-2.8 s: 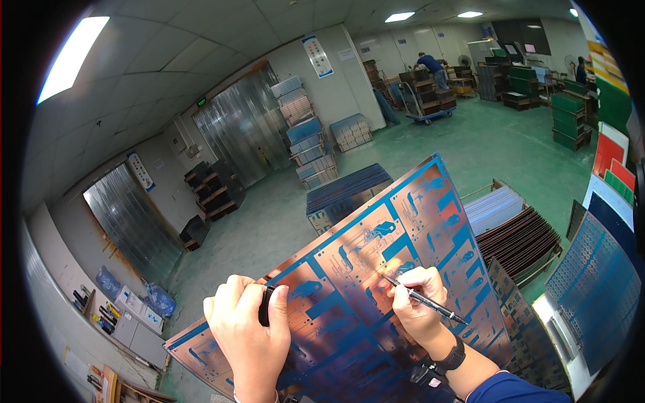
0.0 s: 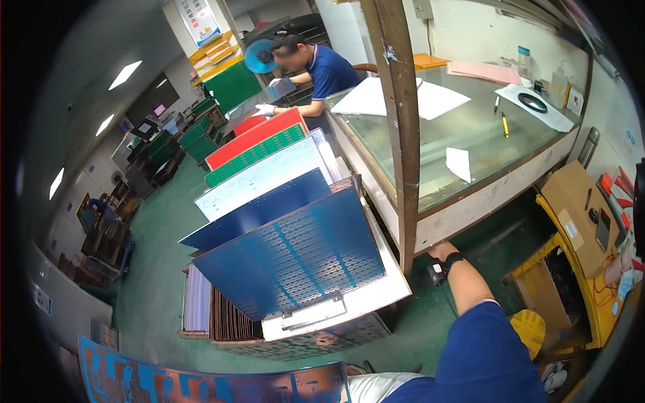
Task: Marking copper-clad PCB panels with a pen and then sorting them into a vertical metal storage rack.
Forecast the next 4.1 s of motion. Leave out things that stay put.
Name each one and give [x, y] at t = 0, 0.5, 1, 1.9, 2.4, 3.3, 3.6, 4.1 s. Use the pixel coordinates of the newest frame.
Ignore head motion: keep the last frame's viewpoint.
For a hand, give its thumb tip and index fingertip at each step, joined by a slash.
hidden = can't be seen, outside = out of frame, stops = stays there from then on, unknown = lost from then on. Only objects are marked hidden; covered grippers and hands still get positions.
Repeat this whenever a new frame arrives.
copper PCB panel with blue pattern: hidden hidden [204, 340] [195, 372] [190, 395] outside outside outside
black marker pen: [589, 198] [589, 198] hidden hidden [504, 238] hidden hidden hidden
right hand: [426, 245]/[422, 239] [467, 298]/[465, 294] [531, 186]/[529, 183] unknown

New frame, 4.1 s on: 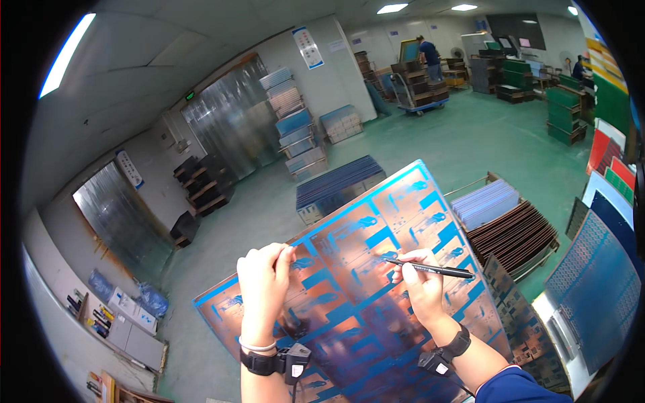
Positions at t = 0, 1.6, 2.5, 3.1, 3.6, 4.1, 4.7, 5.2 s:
copper PCB panel with blue pattern: [358, 302] [343, 302] [344, 303] [367, 292] [380, 294] [378, 313] [380, 318] [380, 327]
black marker pen: [430, 268] [406, 285] [373, 277] [347, 272] [334, 255] [540, 294] hidden hidden
left hand: [291, 250]/[292, 259] [294, 258]/[286, 261] [295, 269]/[299, 264] [294, 278]/[296, 269] [288, 277]/[289, 267] [294, 263]/[298, 265] stops
right hand: [403, 264]/[403, 258] [384, 273]/[393, 269] [355, 273]/[352, 263] [308, 279]/[310, 271] [300, 266]/[308, 264] [539, 305]/[540, 301] [576, 337]/[577, 324] [495, 310]/[488, 322]

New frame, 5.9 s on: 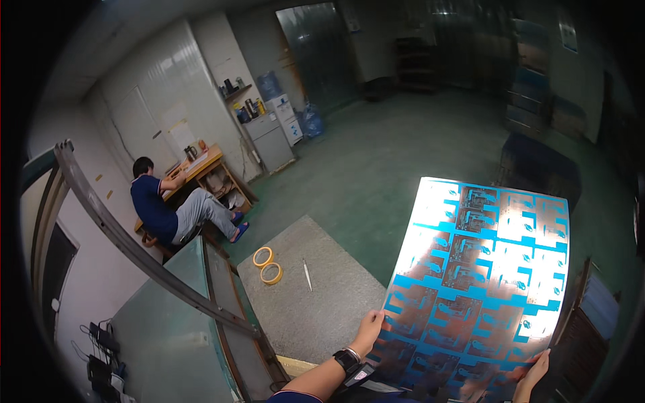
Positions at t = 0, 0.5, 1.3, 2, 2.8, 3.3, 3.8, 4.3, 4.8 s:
copper PCB panel with blue pattern: [474, 287] [363, 260] [345, 277] [355, 266] [391, 262] stops
copper PCB panel with blue pattern: hidden hidden hidden [528, 245] [595, 251] [552, 279] [553, 276] [550, 257] [558, 266]
left hand: [385, 313]/[389, 318] [288, 317]/[296, 320] [271, 336]/[262, 331] [397, 313]/[396, 302] [486, 249]/[487, 265] [443, 243]/[443, 260] [424, 240]/[424, 256] [420, 243]/[423, 260] [427, 255]/[426, 270]
right hand: [549, 348]/[537, 358] [469, 264]/[465, 271] [401, 276]/[399, 277] [500, 278]/[509, 270] unknown

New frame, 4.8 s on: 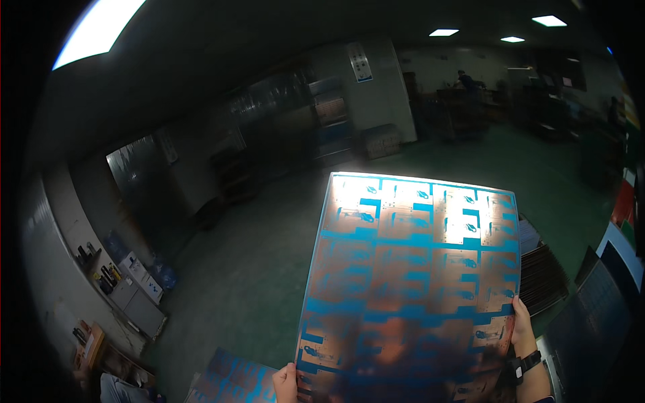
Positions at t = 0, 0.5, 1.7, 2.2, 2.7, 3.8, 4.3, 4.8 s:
copper PCB panel with blue pattern: [413, 292] [388, 261] [404, 319] [405, 317] [423, 341] [425, 322] [430, 319] [444, 315]
left hand: [290, 364]/[301, 374] [337, 357]/[336, 347] [286, 361]/[295, 360] [276, 360]/[288, 365] [282, 348]/[283, 336] [347, 358]/[341, 342] [342, 360]/[336, 345] [338, 361]/[332, 346]
right hand: [515, 294]/[503, 293] [491, 303]/[483, 300] [528, 306]/[523, 293] [515, 267]/[511, 273] [549, 249]/[540, 236] [542, 297]/[535, 292] stops

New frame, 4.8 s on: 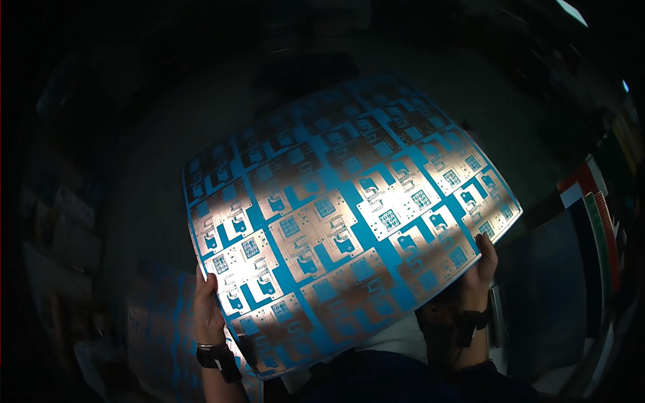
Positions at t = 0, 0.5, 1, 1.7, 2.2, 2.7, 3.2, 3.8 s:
copper PCB panel with blue pattern: [343, 222] [359, 220] [381, 193] [346, 154] [476, 80] [437, 97] [380, 135] [356, 112]
left hand: [213, 273]/[212, 252] [211, 268]/[213, 250] [204, 263]/[208, 255] [182, 265]/[195, 264] [356, 177]/[369, 179] [382, 224]/[393, 226] [373, 240]/[389, 241] [335, 185]/[328, 169]
right hand: [484, 234]/[474, 219] [487, 235]/[478, 217] [487, 240]/[479, 220] [477, 254]/[475, 240] [533, 234]/[530, 217] [515, 172]/[510, 159] [410, 147]/[402, 119] [372, 118]/[370, 90]

